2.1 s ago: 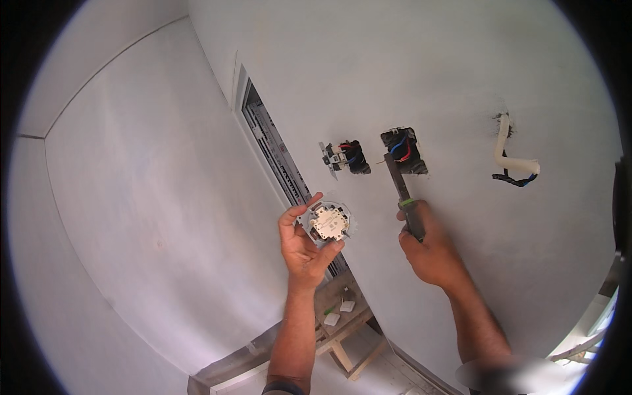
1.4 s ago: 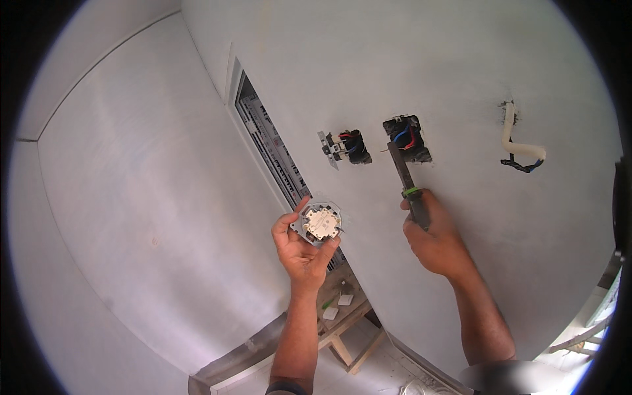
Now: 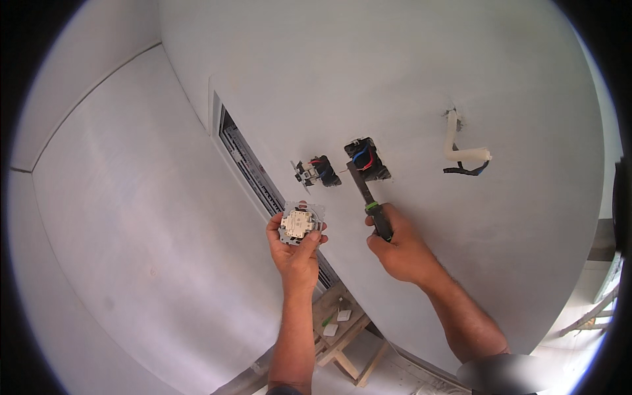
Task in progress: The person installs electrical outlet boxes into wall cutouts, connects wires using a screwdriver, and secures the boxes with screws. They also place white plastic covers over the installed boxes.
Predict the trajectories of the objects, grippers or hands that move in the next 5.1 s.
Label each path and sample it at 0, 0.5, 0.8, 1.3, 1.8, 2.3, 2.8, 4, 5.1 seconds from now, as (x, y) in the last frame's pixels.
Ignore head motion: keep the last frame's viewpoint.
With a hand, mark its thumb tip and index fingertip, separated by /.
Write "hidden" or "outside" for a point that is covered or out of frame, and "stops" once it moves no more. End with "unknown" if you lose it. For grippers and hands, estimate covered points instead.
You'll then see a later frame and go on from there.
white switch mechanism with metal frame: (299, 224) (300, 225) (299, 221) (299, 209) (315, 204) (318, 201) (325, 185) (336, 177) (340, 173)
pliers with black and green handles: (372, 205) (384, 192) (373, 210) (373, 225) (379, 217) (381, 210) (372, 209) (367, 210) (366, 207)
left hand: (315, 231)/(284, 213) (313, 231)/(288, 211) (309, 228)/(289, 210) (287, 216)/(285, 195) (303, 209)/(304, 178) (298, 210)/(319, 167) (320, 190)/(317, 154) (346, 191)/(331, 153) (348, 186)/(335, 146)
right hand: (373, 237)/(371, 222) (390, 237)/(364, 220) (369, 252)/(356, 233) (372, 262)/(361, 242) (377, 250)/(368, 236) (377, 242)/(364, 223) (371, 240)/(374, 223) stops

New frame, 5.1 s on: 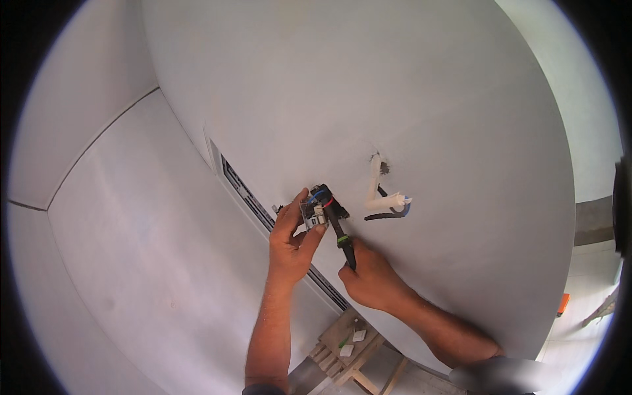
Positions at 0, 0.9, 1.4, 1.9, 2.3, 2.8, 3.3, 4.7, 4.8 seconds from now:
white switch mechanism with metal frame: (313, 213) (314, 214) (309, 212) (305, 213) (305, 216) (311, 213) (314, 212) (336, 212) (337, 213)
pliers with black and green handles: (343, 239) (350, 244) (333, 246) (328, 246) (329, 246) (341, 245) (348, 241) (409, 278) (409, 276)
left hand: (321, 224)/(307, 189) (319, 224)/(305, 191) (312, 225)/(304, 190) (303, 224)/(299, 192) (306, 227)/(299, 196) (313, 224)/(301, 191) (319, 223)/(302, 189) (322, 186)/(323, 188) (330, 189)/(328, 184)
right hand: (346, 267)/(349, 252) (349, 273)/(339, 264) (323, 262)/(333, 247) (319, 263)/(333, 243) (319, 265)/(334, 245) (336, 268)/(348, 240) (345, 268)/(355, 245) (406, 300)/(399, 281) (406, 298)/(400, 280)

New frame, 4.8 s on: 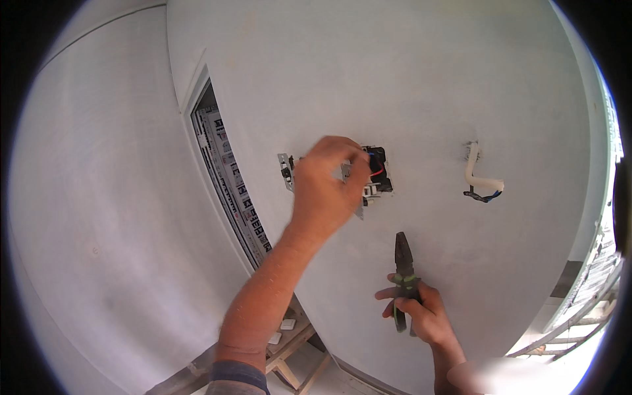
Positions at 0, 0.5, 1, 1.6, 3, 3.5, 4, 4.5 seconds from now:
white switch mechanism with metal frame: (363, 190) (360, 185) (357, 187) (359, 189) (340, 169) (335, 168) stops
pliers with black and green handles: (406, 278) (399, 222) (390, 208) (395, 224) (361, 240) (361, 227) (339, 228) (355, 231)
left hand: (368, 160)/(362, 153) (371, 199)/(360, 159) (366, 208)/(360, 161) (351, 227)/(358, 160) (335, 188)/(346, 134) (334, 189)/(340, 134) (333, 193)/(338, 139) (343, 193)/(333, 137)
right hand: (401, 301)/(391, 281) (404, 249)/(386, 241) (395, 236)/(381, 230) (411, 263)/(370, 244) (358, 262)/(347, 259) (356, 249)/(346, 243) (326, 242)/(334, 232) (354, 250)/(347, 234)

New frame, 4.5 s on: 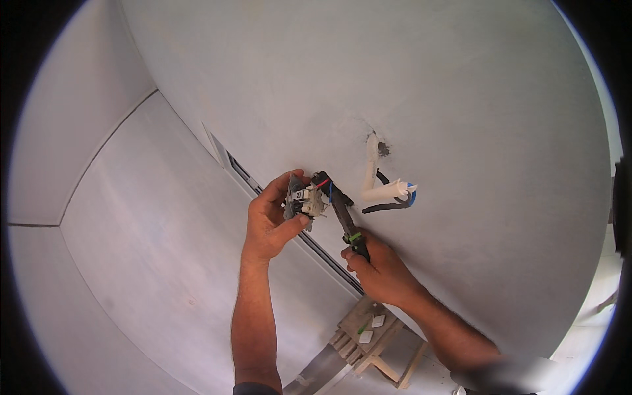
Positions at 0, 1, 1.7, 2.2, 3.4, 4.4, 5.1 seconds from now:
left hand: (309, 219)/(299, 172) (311, 221)/(299, 176) (308, 219)/(291, 181) (311, 221)/(284, 181) (301, 201)/(291, 178) (280, 189)/(293, 191) (324, 204)/(308, 188)
right hand: (352, 254)/(350, 240) (349, 264)/(352, 247) (343, 266)/(351, 251) (340, 267)/(349, 248) (344, 273)/(355, 253) (347, 280)/(358, 248) (355, 271)/(360, 247)

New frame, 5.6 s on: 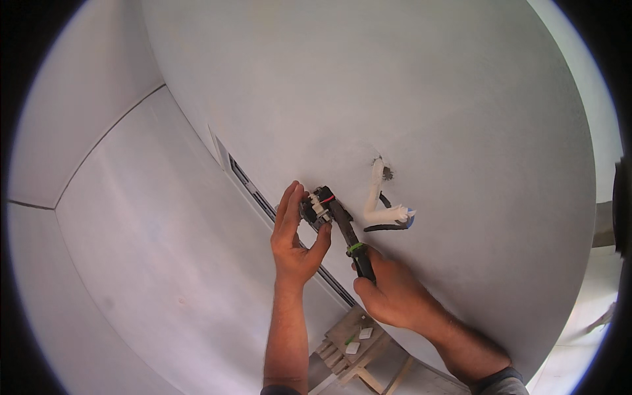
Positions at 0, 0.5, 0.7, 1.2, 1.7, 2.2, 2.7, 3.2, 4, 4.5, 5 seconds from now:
white switch mechanism with metal frame: (315, 209) (325, 205) (327, 204) (332, 203) (329, 207) (322, 203) (321, 205) (322, 206) (321, 207) (319, 208) (314, 207)
pliers with black and green handles: (355, 248) (363, 233) (363, 230) (368, 230) (368, 231) (354, 229) (352, 230) (352, 233) (355, 238) stops
left hand: (323, 225)/(297, 186) (333, 218)/(314, 187) (339, 217)/(312, 184) (339, 214)/(314, 183) (346, 219)/(317, 188) (328, 216)/(316, 195) (327, 219)/(315, 193) (328, 220)/(319, 198) (335, 229)/(302, 183) (331, 228)/(303, 185) (324, 228)/(298, 184)
right hand: (361, 281)/(361, 258) (368, 260)/(372, 252) (369, 256)/(373, 250) (373, 260)/(375, 241) (369, 263)/(372, 239) (350, 258)/(356, 243) (348, 257)/(357, 243) (350, 262)/(357, 247) (356, 265)/(356, 249) (358, 270)/(356, 254) (357, 270)/(353, 267)

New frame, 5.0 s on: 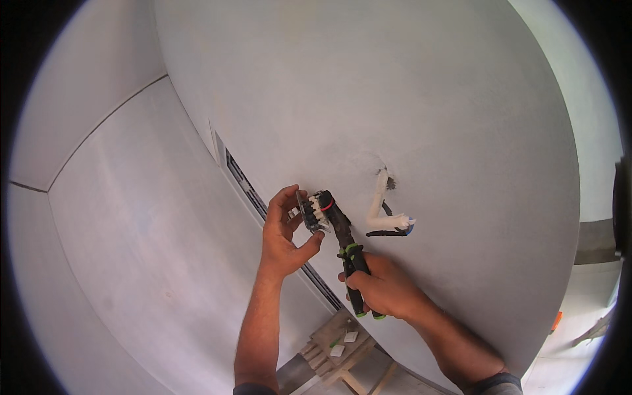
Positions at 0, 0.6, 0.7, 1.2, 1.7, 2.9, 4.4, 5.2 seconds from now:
white switch mechanism with metal frame: (311, 212) (314, 212) (313, 215) (316, 218) (330, 204) (323, 215) (307, 215) (299, 209)
pliers with black and green handles: (350, 251) (352, 244) (350, 245) (353, 242) (362, 228) hidden hidden (409, 380)
left hand: (320, 235)/(296, 188) (327, 236)/(301, 188) (324, 240)/(301, 191) (328, 236)/(308, 191) (342, 223)/(322, 182) (341, 243)/(307, 195) (309, 232)/(297, 195) (294, 221)/(296, 197)
right hand: (352, 280)/(348, 276) (354, 275)/(347, 266) (352, 276)/(345, 268) (353, 270)/(349, 264) (363, 251)/(358, 243) outside outside (412, 394)/(413, 394)

